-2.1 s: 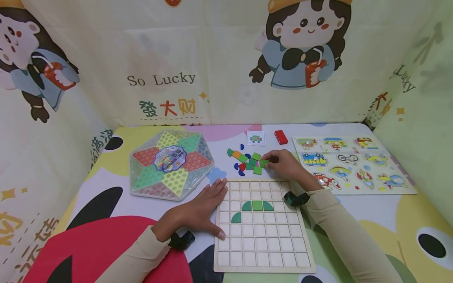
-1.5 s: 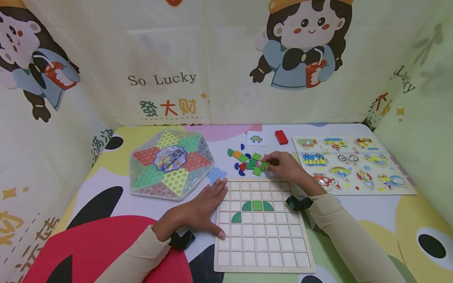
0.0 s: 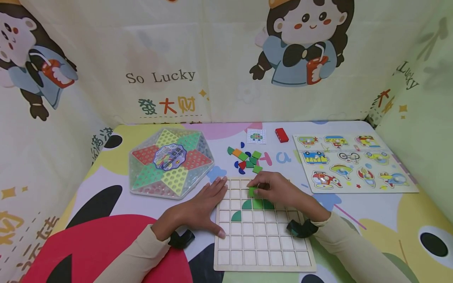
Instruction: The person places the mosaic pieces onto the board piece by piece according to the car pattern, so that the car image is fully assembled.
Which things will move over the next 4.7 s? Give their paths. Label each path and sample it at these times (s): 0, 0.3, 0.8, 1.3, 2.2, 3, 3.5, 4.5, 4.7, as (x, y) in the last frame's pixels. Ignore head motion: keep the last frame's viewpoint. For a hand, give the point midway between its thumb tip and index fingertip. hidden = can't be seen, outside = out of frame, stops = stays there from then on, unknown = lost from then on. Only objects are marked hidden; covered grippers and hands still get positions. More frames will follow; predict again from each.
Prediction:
light green square tile: (252, 192) (251, 195) (248, 206) (247, 213) stops
right hand: (251, 192) (250, 195) (247, 205) (245, 212) (244, 211) (246, 183) (244, 170) (241, 166) (241, 167)

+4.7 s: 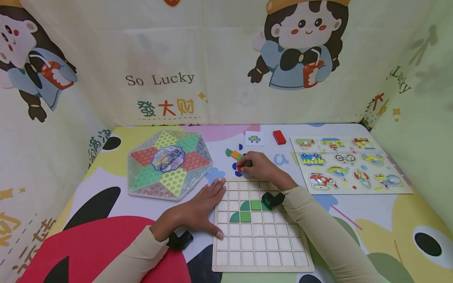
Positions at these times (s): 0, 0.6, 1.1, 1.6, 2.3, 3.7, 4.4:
right hand: (239, 169) (238, 170) (240, 171) (243, 160) (252, 161) (234, 151) (235, 151)

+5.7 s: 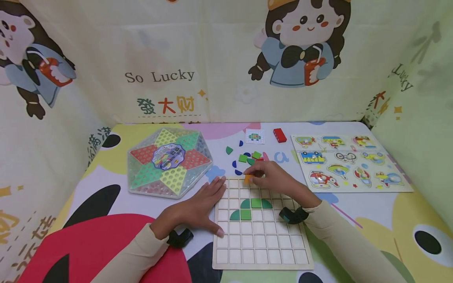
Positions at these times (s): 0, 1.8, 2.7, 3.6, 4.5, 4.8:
orange square tile: (248, 178) (257, 216) stops
right hand: (247, 179) (254, 217) (268, 173) (260, 159) stops

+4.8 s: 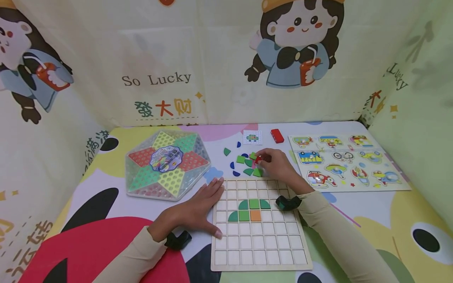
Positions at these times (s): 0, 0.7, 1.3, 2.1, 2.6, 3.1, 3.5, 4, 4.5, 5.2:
red quarter-circle tile: (258, 159) (265, 171) (264, 185) (265, 210) (265, 215) stops
right hand: (258, 160) (265, 172) (264, 186) (265, 211) (265, 217) (262, 217) (262, 201) (257, 183) (254, 171) (246, 171)

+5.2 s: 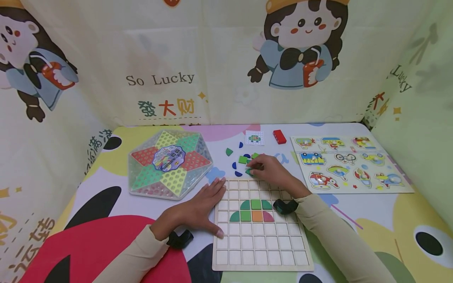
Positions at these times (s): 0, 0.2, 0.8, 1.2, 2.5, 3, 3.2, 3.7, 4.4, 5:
dark green quarter-circle tile: (249, 171) (249, 171) (251, 164) (251, 164) (272, 179) (275, 190) (277, 194) (278, 206) (279, 214) (279, 216)
right hand: (248, 171) (248, 172) (251, 166) (255, 167) (273, 179) (276, 190) (277, 194) (278, 206) (277, 215) (275, 215)

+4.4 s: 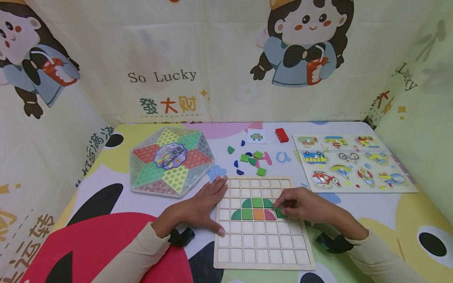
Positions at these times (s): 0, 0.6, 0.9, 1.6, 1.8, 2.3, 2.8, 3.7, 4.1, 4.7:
right hand: (278, 214) (277, 214) (276, 210) (267, 190) (266, 186) (265, 173) (258, 167) (253, 162) stops

